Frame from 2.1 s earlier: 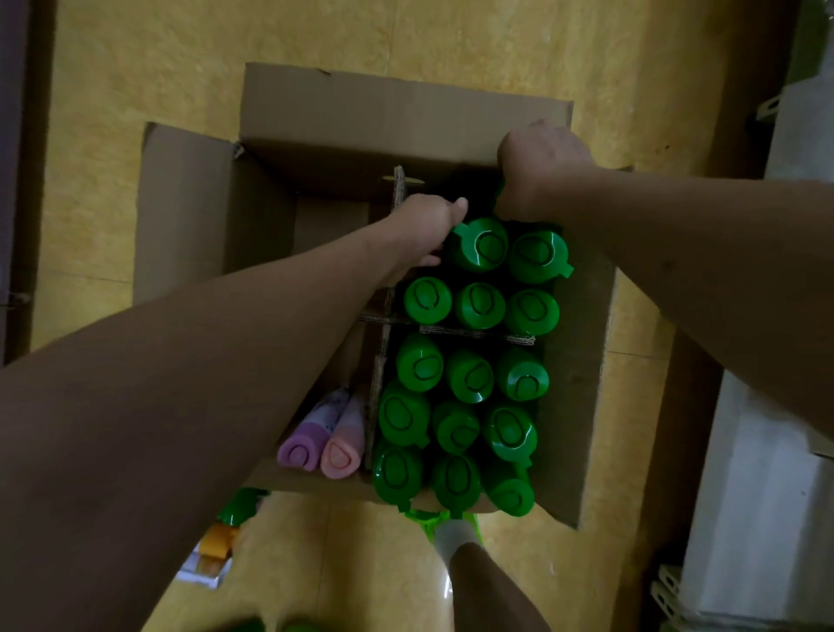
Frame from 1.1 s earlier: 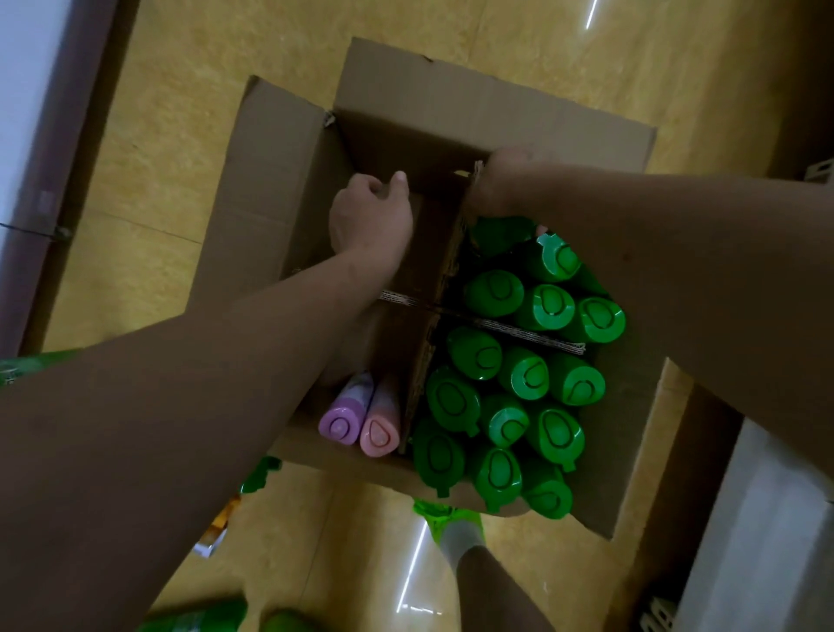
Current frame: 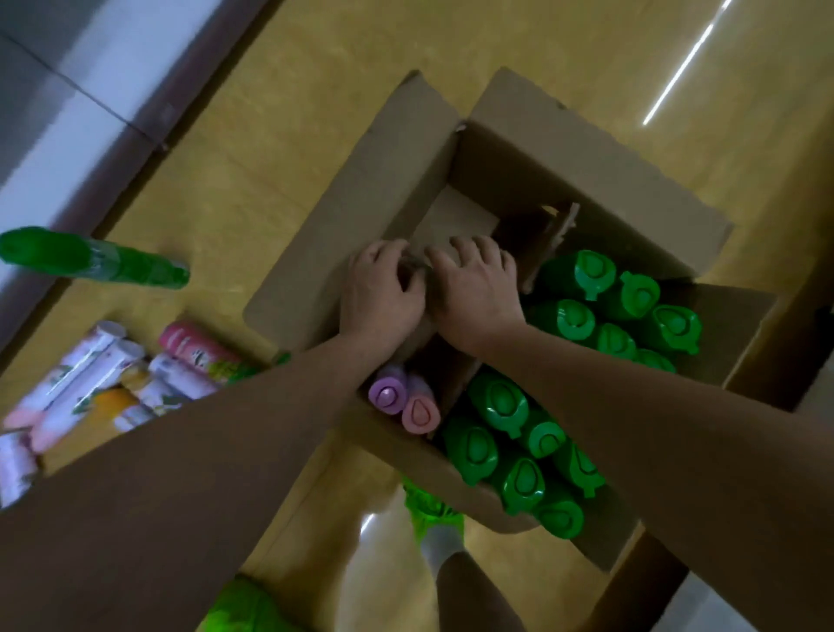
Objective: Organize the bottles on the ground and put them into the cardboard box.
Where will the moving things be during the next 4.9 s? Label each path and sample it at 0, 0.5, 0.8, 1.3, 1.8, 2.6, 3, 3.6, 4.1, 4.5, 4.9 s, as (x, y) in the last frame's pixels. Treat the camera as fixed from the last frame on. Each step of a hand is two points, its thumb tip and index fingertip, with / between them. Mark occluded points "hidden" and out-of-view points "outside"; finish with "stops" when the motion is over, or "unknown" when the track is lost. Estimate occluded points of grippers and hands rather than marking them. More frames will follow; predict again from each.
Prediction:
white spray can with orange cap: (128, 412) (128, 412) (128, 412) (128, 412) (138, 438) (18, 485) outside (40, 434) (349, 326) (364, 355) (362, 369)
white spray can with orange cap: (154, 391) (154, 391) (154, 391) (154, 391) (159, 409) (90, 447) outside (217, 407) (425, 343) (422, 356) (414, 357)
left hand: (420, 273)/(404, 250) (174, 438)/(157, 418) (81, 535)/(54, 522) (77, 520)/(59, 516) (161, 433)/(154, 442) (75, 501)/(38, 493) outside (117, 495)/(86, 419) (361, 376)/(353, 318) (364, 383)/(371, 334) (365, 401)/(377, 352)
right hand: (427, 289)/(429, 248) (211, 446)/(221, 397) (153, 512)/(164, 455) (141, 497)/(163, 454) (183, 445)/(199, 423) (100, 470)/(140, 458) outside/(54, 492) (219, 475)/(288, 473) (446, 379)/(468, 347) (427, 375)/(441, 367) (417, 368)/(433, 366)

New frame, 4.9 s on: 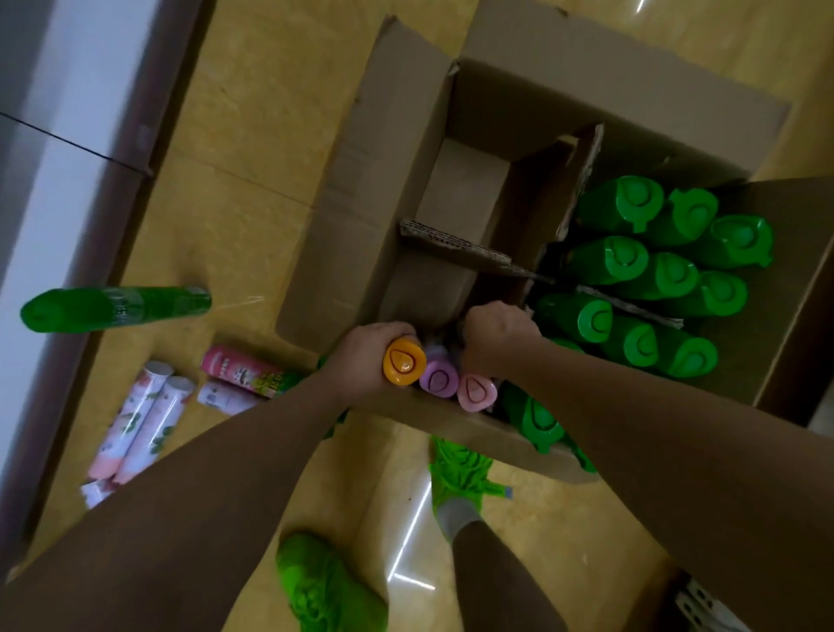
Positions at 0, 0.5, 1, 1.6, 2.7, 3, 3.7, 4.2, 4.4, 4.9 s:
white spray can with orange cap: (455, 335) (451, 333) (450, 334) (488, 345) stops
tall green spray can: (115, 306) (115, 306) (115, 306) (115, 306) (115, 306) (115, 306) (103, 315) (60, 355) outside outside
green and yellow spray can: (351, 334) (351, 334) (351, 334) (351, 334) (351, 334) (351, 334) (346, 330) (276, 394) (224, 413) (140, 435)
left hand: (415, 390)/(414, 338) (398, 406)/(410, 334) (390, 397)/(411, 338) (288, 410)/(265, 346) (222, 389)/(179, 375) (186, 339)/(117, 345) (127, 314)/(76, 316) (86, 355)/(27, 353) (18, 386)/outside outside
right hand: (459, 346)/(475, 339) (454, 347)/(469, 331) (452, 356)/(470, 334) (317, 403)/(337, 359) (311, 425)/(287, 398) (324, 417)/(293, 392) (335, 408)/(318, 392) (269, 429)/(245, 386) (199, 464)/(189, 403) (10, 566)/(63, 434)

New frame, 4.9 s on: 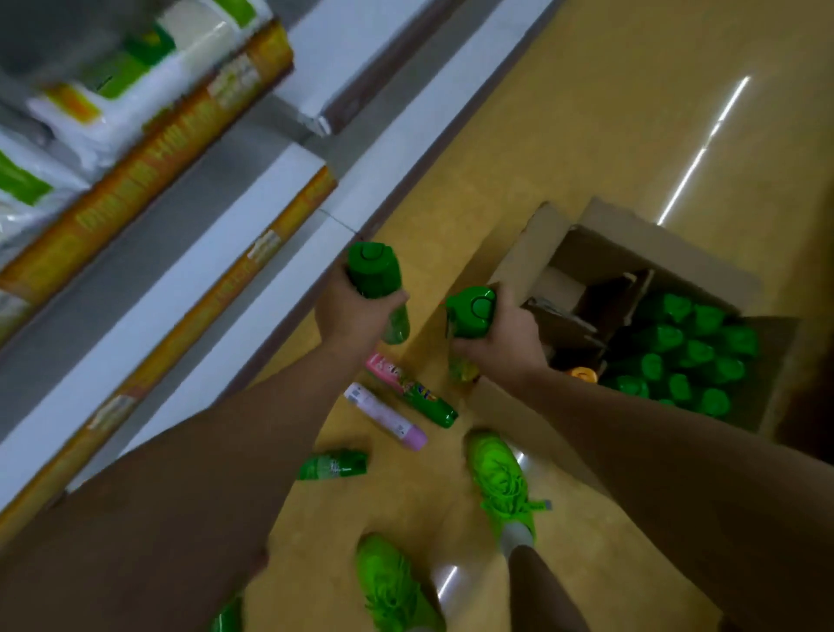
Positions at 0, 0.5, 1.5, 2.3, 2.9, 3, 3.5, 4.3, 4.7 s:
tall green spray can: (379, 287) (677, 213) (783, 239) (722, 295) (724, 294) (725, 290) (716, 291) stops
green and yellow spray can: (469, 326) (774, 273) outside (749, 307) stops
left hand: (409, 289)/(370, 264) (723, 232)/(672, 176) (802, 258)/(776, 220) (736, 319)/(715, 302) (737, 313)/(710, 286) (733, 304)/(709, 279) (636, 279)/(627, 247) (367, 380)/(343, 358) (389, 412)/(359, 401)
right hand: (455, 340)/(485, 300) (748, 271)/(812, 243) outside (725, 315)/(751, 316) (731, 315)/(767, 300) (737, 315)/(769, 293) (641, 290)/(665, 259) (403, 377)/(411, 346) (423, 422)/(432, 397)

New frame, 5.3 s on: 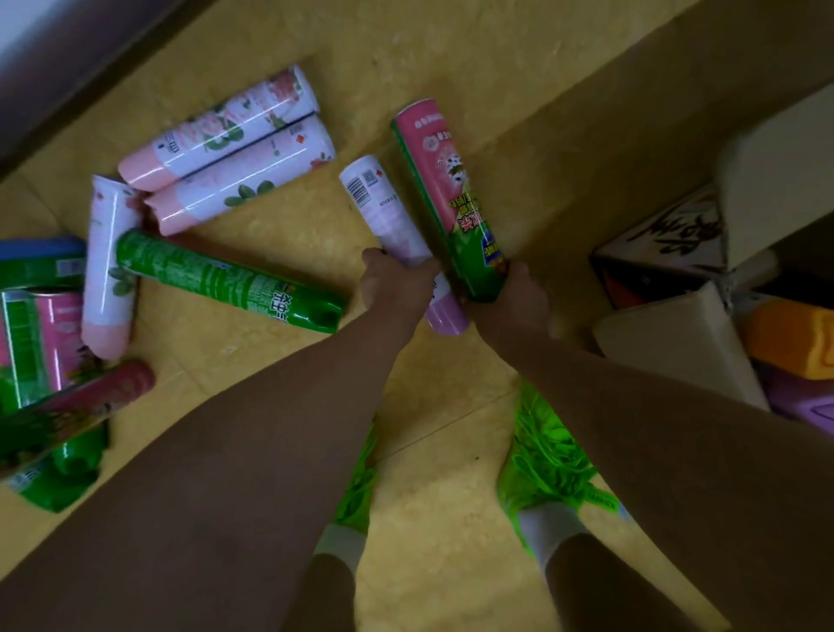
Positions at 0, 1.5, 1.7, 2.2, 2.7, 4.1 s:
white spray can with purple cap: (401, 242) hidden hidden hidden outside outside
pink and green spray can: (452, 199) hidden hidden hidden hidden outside

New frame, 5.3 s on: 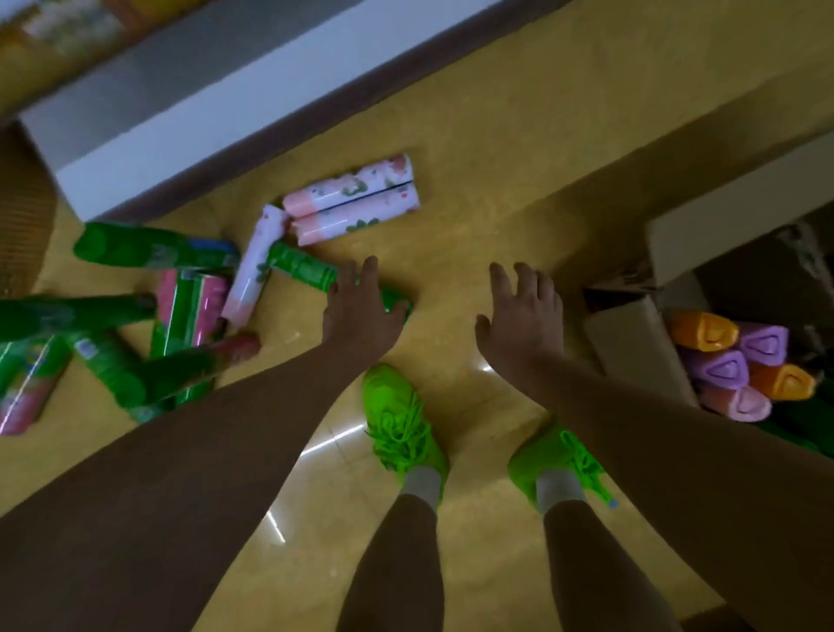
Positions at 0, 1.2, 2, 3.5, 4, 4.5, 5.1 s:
green spray can with white text: (326, 276) (326, 276) (346, 297) (325, 246) (575, 115) outside outside
white floral spray can with pink cap: (357, 215) (357, 215) (368, 235) (422, 168) outside outside (807, 284)
left hand: (404, 300)/(368, 258) (354, 293)/(322, 312) (365, 301)/(347, 322) (336, 262)/(312, 269) (677, 138)/(604, 125) outside outside
right hand: (483, 319)/(500, 267) (381, 248)/(356, 219) (356, 257)/(351, 235) (380, 212)/(410, 169) (832, 79)/outside outside (807, 293)/outside

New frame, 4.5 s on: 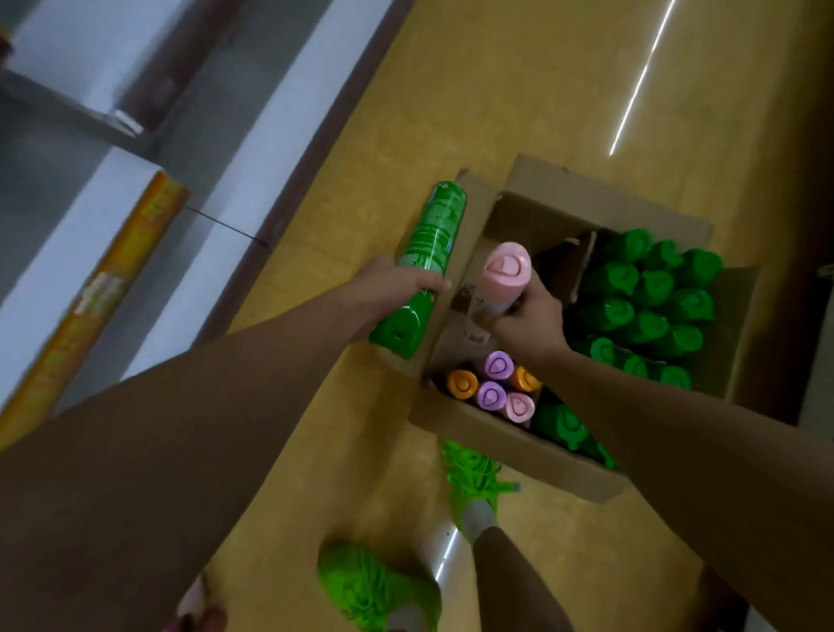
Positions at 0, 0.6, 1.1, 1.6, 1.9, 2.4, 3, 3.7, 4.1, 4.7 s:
green spray can with white text: (421, 267) (505, 249) (523, 260) (562, 297) (569, 298) (559, 297) (559, 297) hidden hidden hidden
white floral spray can with pink cap: (499, 287) (483, 319) (479, 333) (478, 347) (479, 348) (492, 342) (446, 383) (381, 442) hidden hidden
left hand: (451, 288)/(424, 283) (515, 255)/(499, 228) (536, 264)/(530, 233) (573, 310)/(574, 281) (590, 315)/(581, 283) (561, 289)/(542, 261) (385, 308)/(356, 288) (224, 611)/(183, 615) outside outside
right hand: (478, 316)/(499, 268) (466, 345)/(479, 318) (472, 348)/(477, 328) (479, 359)/(477, 346) (479, 365)/(477, 350) (485, 367)/(482, 328) (411, 338)/(419, 300) (255, 568)/(242, 518) outside outside

